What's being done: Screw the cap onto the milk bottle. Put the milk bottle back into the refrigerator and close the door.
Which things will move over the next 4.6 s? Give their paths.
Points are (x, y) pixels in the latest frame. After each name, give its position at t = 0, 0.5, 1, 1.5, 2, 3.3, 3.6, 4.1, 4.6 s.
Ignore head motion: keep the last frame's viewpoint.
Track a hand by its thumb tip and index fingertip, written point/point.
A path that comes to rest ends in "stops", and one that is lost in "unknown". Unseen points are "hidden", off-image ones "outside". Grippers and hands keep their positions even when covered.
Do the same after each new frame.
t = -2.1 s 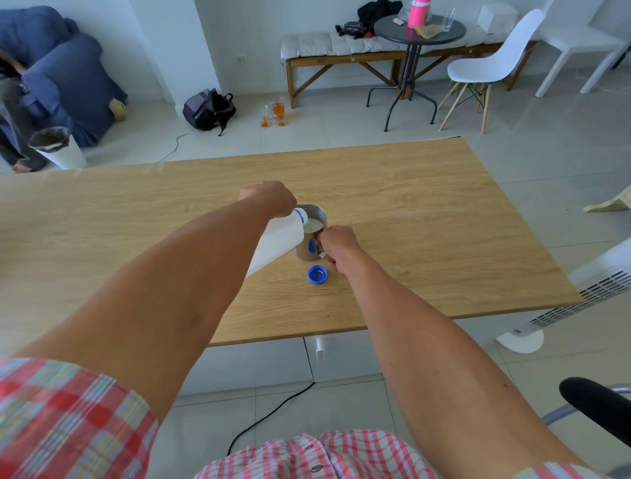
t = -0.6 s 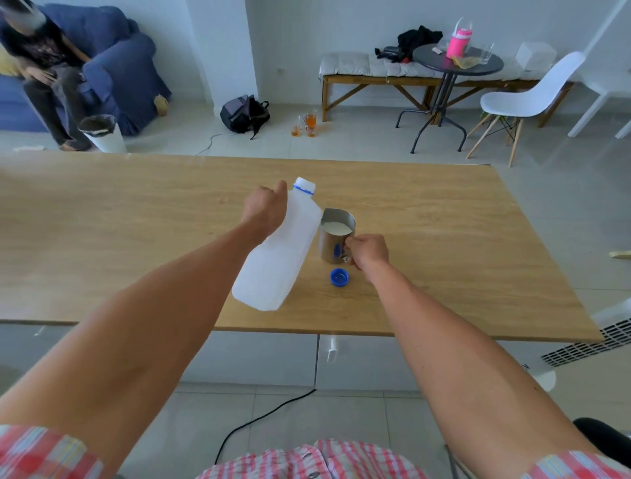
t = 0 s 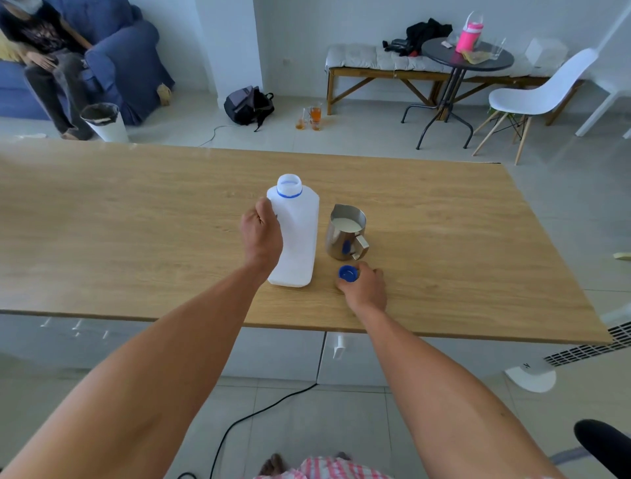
white plastic milk bottle: (294, 234) (293, 239) (292, 239) (293, 240) (292, 242) (278, 229) (270, 229) (201, 268) outside
blue bottle cap: (348, 274) (329, 220) (290, 184) (284, 191) (283, 191) (274, 171) (259, 171) (156, 216) outside
left hand: (263, 207)/(266, 226) (258, 214)/(266, 237) (258, 215)/(266, 233) (259, 215)/(266, 236) (257, 214)/(266, 232) (243, 189)/(246, 227) (234, 190)/(237, 227) (138, 245)/(163, 285) outside
right hand: (336, 278)/(354, 269) (320, 233)/(329, 221) (290, 201)/(289, 175) (292, 207)/(282, 188) (276, 202)/(287, 194) (302, 227)/(282, 245) (291, 220)/(271, 240) (222, 252)/(212, 282) outside

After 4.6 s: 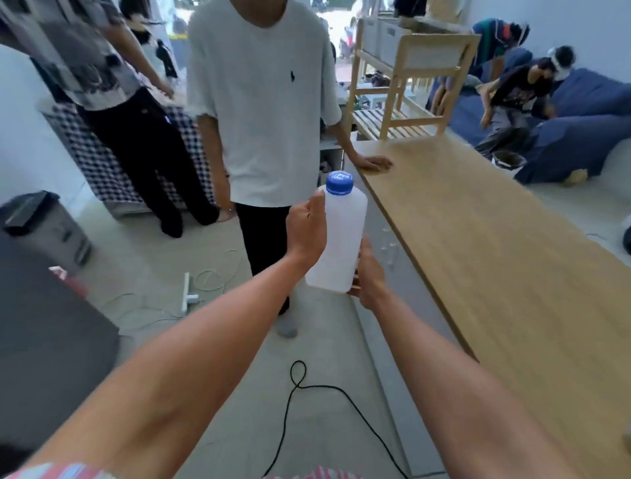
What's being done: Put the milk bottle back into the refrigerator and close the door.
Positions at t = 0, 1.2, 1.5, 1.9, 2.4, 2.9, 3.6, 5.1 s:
white plastic milk bottle: (339, 235) outside outside outside outside outside outside outside
blue bottle cap: (339, 182) outside outside outside outside outside outside outside
grey lower refrigerator door: (49, 346) (49, 346) (49, 346) (49, 346) outside outside (1, 237) outside
left hand: (320, 190)/(320, 225) outside outside outside outside outside outside outside
right hand: (360, 233)/(340, 252) outside outside outside outside outside outside outside

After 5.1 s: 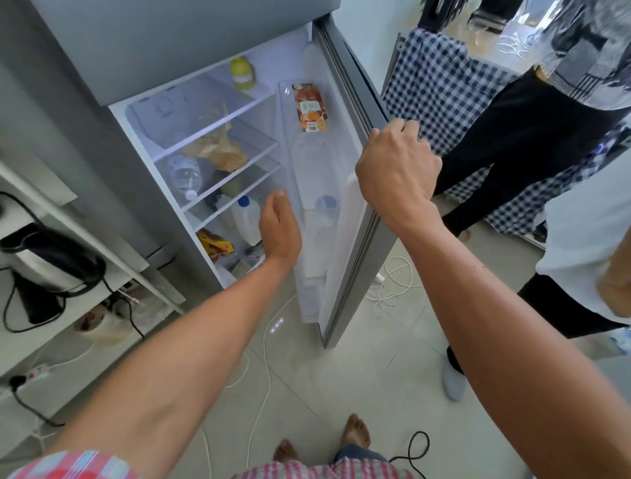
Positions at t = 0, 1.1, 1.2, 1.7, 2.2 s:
grey lower refrigerator door: (357, 202) (275, 206) (276, 202) (277, 195) (274, 196)
left hand: (283, 196)/(294, 209) (142, 140)/(110, 126) (173, 136)/(135, 115) (198, 155)/(145, 119) (179, 152)/(135, 111)
right hand: (384, 131)/(395, 135) (252, 138)/(227, 101) (250, 138)/(222, 96) (244, 143)/(206, 95) (235, 144)/(199, 91)

